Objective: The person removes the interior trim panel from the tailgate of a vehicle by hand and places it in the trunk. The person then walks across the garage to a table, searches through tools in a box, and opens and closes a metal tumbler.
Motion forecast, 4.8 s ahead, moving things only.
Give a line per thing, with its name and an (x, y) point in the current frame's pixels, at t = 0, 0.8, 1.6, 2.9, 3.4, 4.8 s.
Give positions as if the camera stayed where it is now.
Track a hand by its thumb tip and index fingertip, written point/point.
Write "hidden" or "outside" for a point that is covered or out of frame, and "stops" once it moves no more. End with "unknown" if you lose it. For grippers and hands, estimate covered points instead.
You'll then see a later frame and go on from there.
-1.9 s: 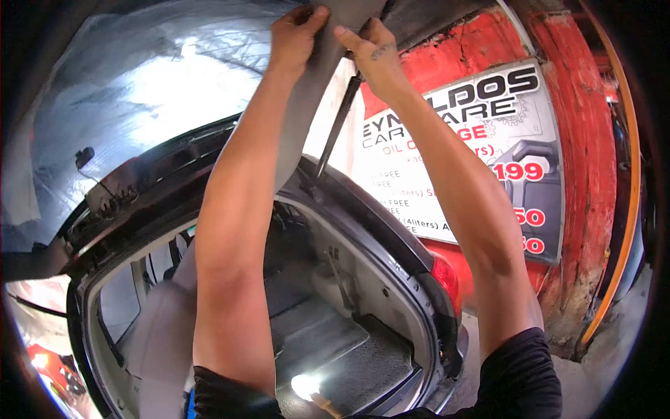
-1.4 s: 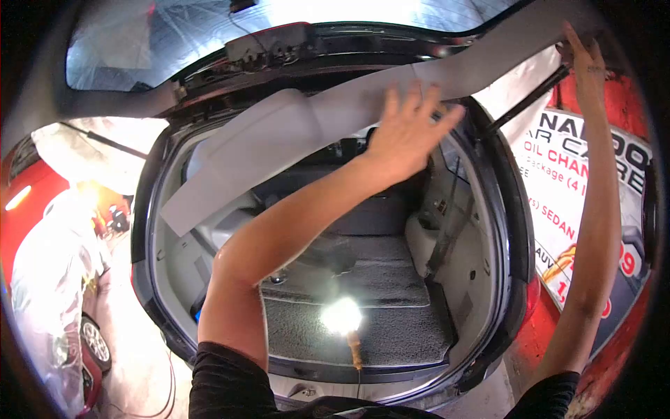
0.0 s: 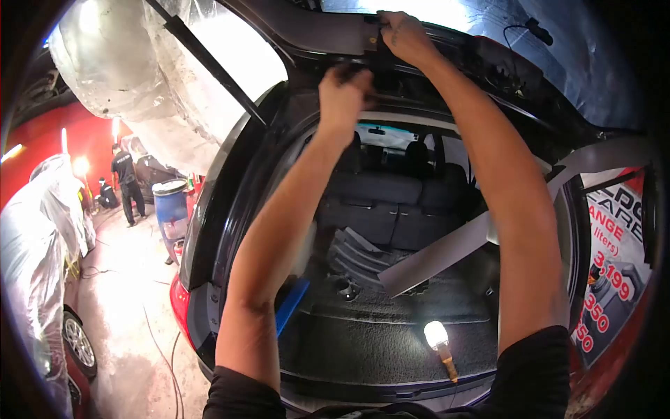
curved gray tailgate trim panel: (288, 26) (280, 23) (293, 3) outside outside outside
left hand: (369, 69)/(360, 64) (334, 30)/(343, 43) (310, 15)/(309, 29) (292, 11)/(278, 12) outside outside
right hand: (380, 25)/(377, 11) (376, 18)/(374, 16) (371, 39)/(375, 39) (375, 20)/(373, 16) (368, 37)/(361, 29) unknown

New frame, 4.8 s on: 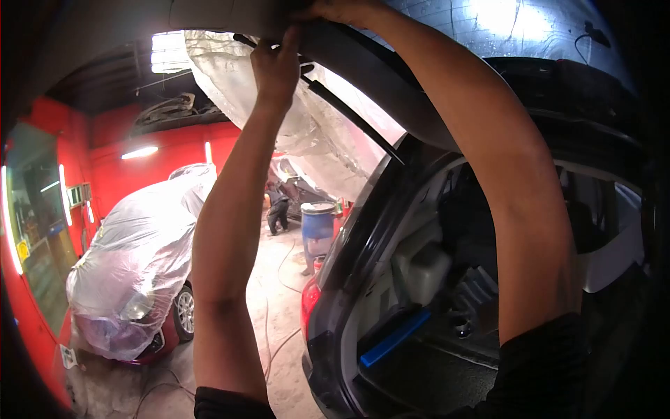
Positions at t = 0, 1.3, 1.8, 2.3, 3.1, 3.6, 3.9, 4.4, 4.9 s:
curved gray tailgate trim panel: (351, 54) (306, 50) (304, 49) (308, 42) (299, 52) (335, 46) (299, 37) (314, 55) (304, 82)
left hand: (294, 23)/(288, 22) (307, 10)/outside (287, 0)/outside (272, 13)/outside outside (330, 34)/(339, 18) (287, 41)/(295, 45) (288, 40)/(287, 32) (259, 49)/(272, 36)
right hand: (288, 17)/(289, 1) (284, 15)/(290, 16) (285, 14)/(289, 20) outside/(294, 4) (312, 5)/(305, 9) (301, 31)/(297, 26) (305, 36)/(311, 3) (297, 42)/(303, 26) (285, 52)/(292, 38)

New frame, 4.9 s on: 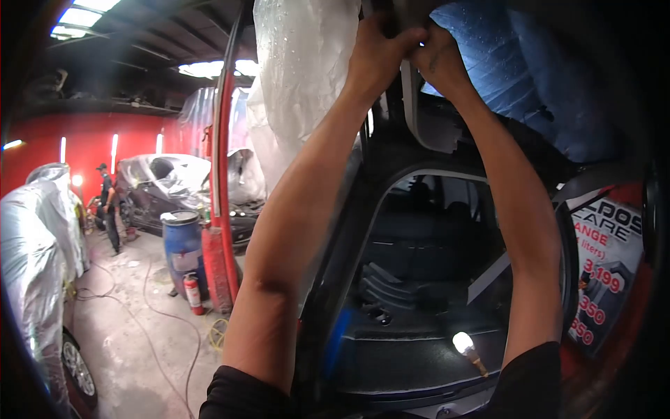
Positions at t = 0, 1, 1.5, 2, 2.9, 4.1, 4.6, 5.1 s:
curved gray tailgate trim panel: (410, 79) (406, 97) (404, 86) (397, 96) (408, 154) (429, 56) (438, 58) (432, 62)
left hand: (425, 24)/(410, 15) (422, 27)/(402, 15) (410, 23)/(380, 2) (421, 27)/(402, 10) (420, 27)/(398, 15) (425, 29)/(407, 22) (426, 27)/(408, 22) (423, 45)/(408, 16)
right hand: (405, 36)/(407, 26) (410, 43)/(412, 33) (404, 41)/(407, 26) (433, 41)/(421, 14) outside (394, 57)/(417, 30) (390, 63)/(427, 39) (396, 64)/(425, 45)

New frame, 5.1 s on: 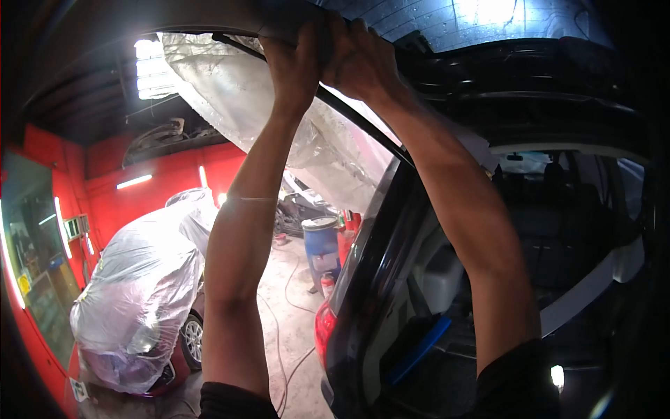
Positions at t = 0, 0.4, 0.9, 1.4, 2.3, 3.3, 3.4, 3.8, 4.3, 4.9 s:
curved gray tailgate trim panel: (325, 37) (327, 38) (339, 42) (369, 77) (357, 59) (355, 45) (353, 47) (387, 56) stops
left hand: (317, 26)/(292, 11) (314, 23)/(289, 18) (324, 19)/(283, 22) (323, 26)/(287, 20) (325, 21)/(297, 15) (314, 25)/(299, 33) (334, 54)/(320, 55) (377, 335)/(382, 318) (388, 318)/(393, 304) unknown
right hand: (318, 59)/(341, 15) (325, 58)/(318, 17) (327, 58)/(335, 16) (335, 50)/(331, 15) (296, 16)/outside (356, 64)/(354, 32) (363, 71)/(378, 41) (423, 318)/(423, 299) (478, 398)/(482, 393) unknown

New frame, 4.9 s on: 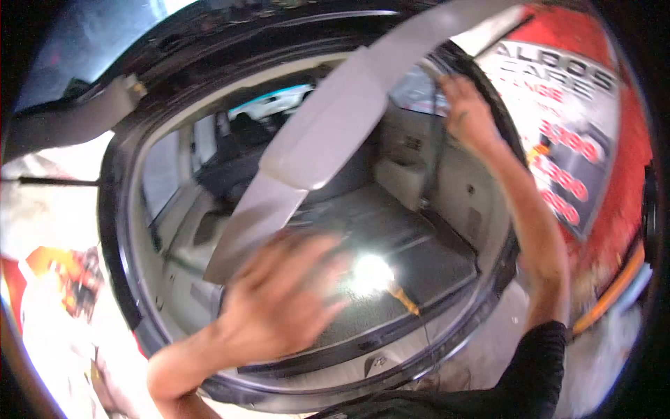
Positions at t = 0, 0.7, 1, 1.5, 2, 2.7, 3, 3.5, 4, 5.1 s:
long gray trim strip with raised hump: (322, 131) (280, 115) (273, 96) (310, 192) (315, 232) (333, 217) stops
left hand: (337, 299)/(336, 260) (419, 20)/(407, 21) (404, 11)/(387, 15) (400, 101)/(384, 87) (428, 234)/(426, 228) (366, 329)/(362, 327) (343, 274)/(354, 268) outside (244, 322)/(233, 282) (441, 270)/(470, 144)
right hand: (450, 104)/(444, 73) (441, 34)/(430, 5) (445, 39)/(430, 8) (437, 74)/(440, 45) (422, 245)/(416, 247) (398, 246)/(401, 236) (415, 276)/(410, 268) (419, 292)/(416, 282) (420, 292)/(419, 283) (423, 308)/(421, 295)

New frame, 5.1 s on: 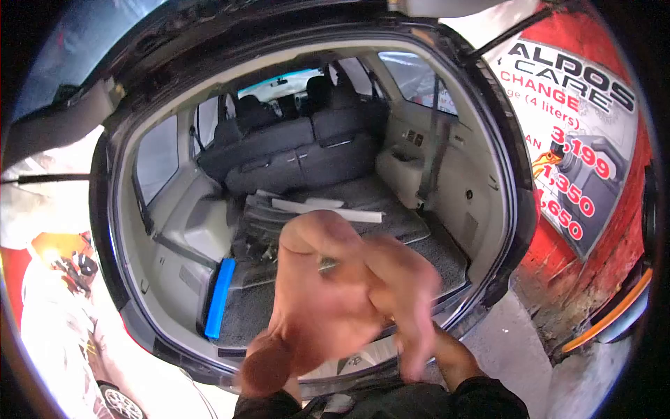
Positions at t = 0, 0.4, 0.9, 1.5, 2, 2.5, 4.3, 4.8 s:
right hand: (405, 312)/(404, 299) (419, 278)/(418, 269) unknown

